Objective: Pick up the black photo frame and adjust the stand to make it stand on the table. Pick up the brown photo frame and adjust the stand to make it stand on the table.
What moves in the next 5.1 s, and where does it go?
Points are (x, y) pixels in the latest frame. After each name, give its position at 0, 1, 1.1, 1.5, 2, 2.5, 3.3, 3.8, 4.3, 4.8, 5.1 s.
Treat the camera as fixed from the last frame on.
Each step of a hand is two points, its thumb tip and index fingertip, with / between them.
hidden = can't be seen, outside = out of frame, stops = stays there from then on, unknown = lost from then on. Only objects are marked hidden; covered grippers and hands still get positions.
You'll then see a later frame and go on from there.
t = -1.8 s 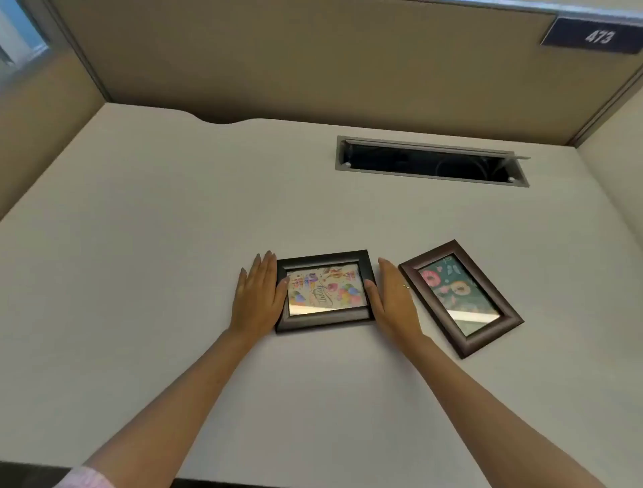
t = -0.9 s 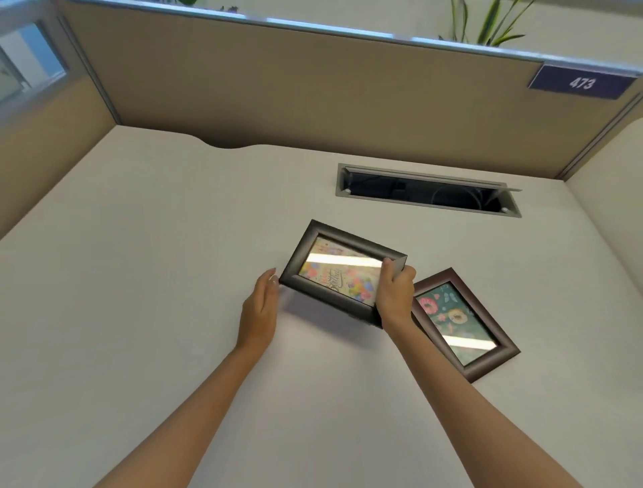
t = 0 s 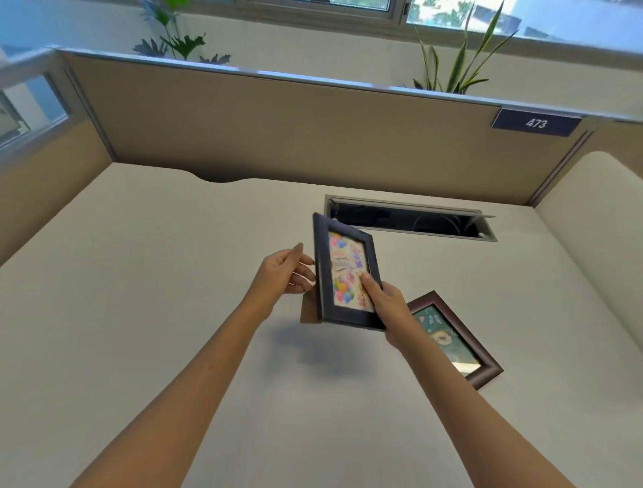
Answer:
black photo frame with birthday picture: (348, 272) (337, 280) (336, 281) (332, 286) stops
brown photo frame with donut picture: (445, 340) (445, 340) (445, 340) (445, 340) (445, 340) (445, 340) (452, 333) (469, 308) (470, 293) (465, 287) (464, 300)
left hand: (304, 246)/(312, 262) (308, 278)/(306, 270) (306, 279)/(303, 270) (303, 283)/(300, 277) (316, 307)/(310, 295) (413, 390)/(401, 355) (415, 365)/(404, 339) (453, 324)/(439, 289) (457, 317)/(441, 285) (460, 273)/(451, 266) (481, 274)/(473, 259)
right hand: (361, 274)/(358, 287) (346, 294)/(349, 276) (344, 299)/(347, 278) (339, 304)/(343, 285) (376, 299)/(387, 291) (477, 340)/(480, 335) (469, 327)/(474, 347) (456, 334)/(455, 344) (459, 307)/(453, 326) (457, 304)/(461, 314) (462, 302)/(463, 284)

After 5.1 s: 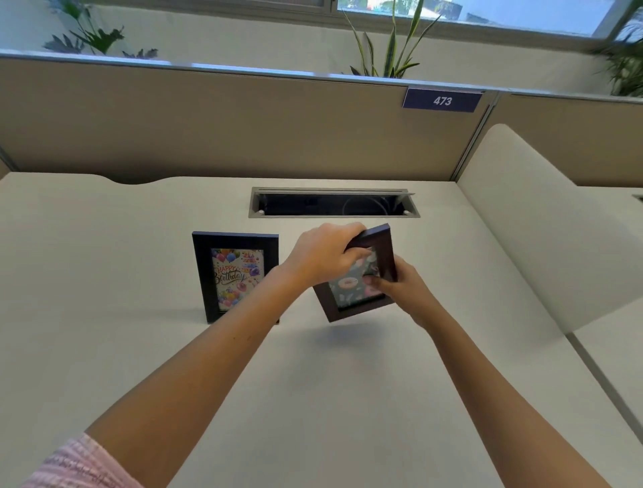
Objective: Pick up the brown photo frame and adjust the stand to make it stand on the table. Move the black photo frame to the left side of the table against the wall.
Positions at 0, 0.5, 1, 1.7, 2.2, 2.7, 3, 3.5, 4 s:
black photo frame with birthday picture: (238, 278) (238, 278) (238, 278) (241, 281) (227, 269) (93, 209) (67, 196) (65, 191) (63, 191)
left hand: (368, 248)/(363, 234) (335, 264)/(342, 233) (324, 268)/(336, 233) (218, 260)/(211, 234) (198, 280)/(203, 264) (54, 230)/(56, 214) (35, 223)/(33, 205) (40, 224)/(31, 206) (47, 252)/(24, 240)
right hand: (363, 278)/(365, 260) (373, 287)/(371, 274) (395, 268)/(410, 262) (255, 264)/(267, 234) (229, 274)/(231, 260) (94, 206)/(104, 203) (71, 190)/(77, 188) (69, 188)/(75, 185) (89, 223)/(124, 213)

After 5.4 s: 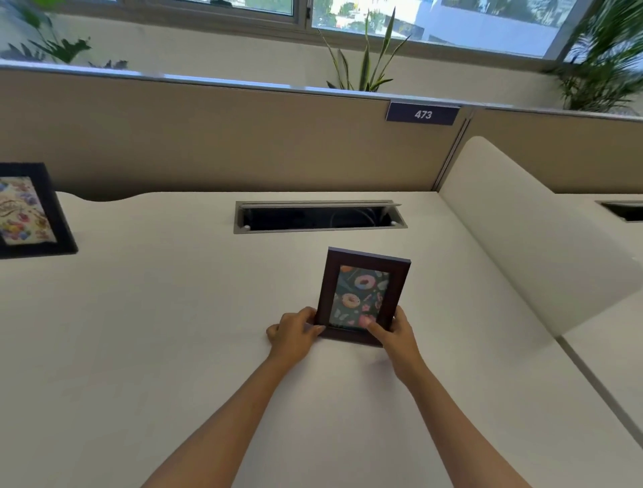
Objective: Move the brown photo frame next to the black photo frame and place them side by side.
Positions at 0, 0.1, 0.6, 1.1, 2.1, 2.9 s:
brown photo frame with donut picture: (360, 297) (349, 297) (202, 262) (97, 218) (73, 201) (67, 198)
left hand: (320, 322)/(317, 314) (310, 320)/(309, 313) (170, 305)/(172, 292) (0, 298)/outside outside outside
right hand: (362, 318)/(373, 303) (355, 311)/(360, 296) (226, 277)/(232, 265) (131, 235)/(143, 226) (110, 217)/(118, 208) (100, 222)/(117, 208)

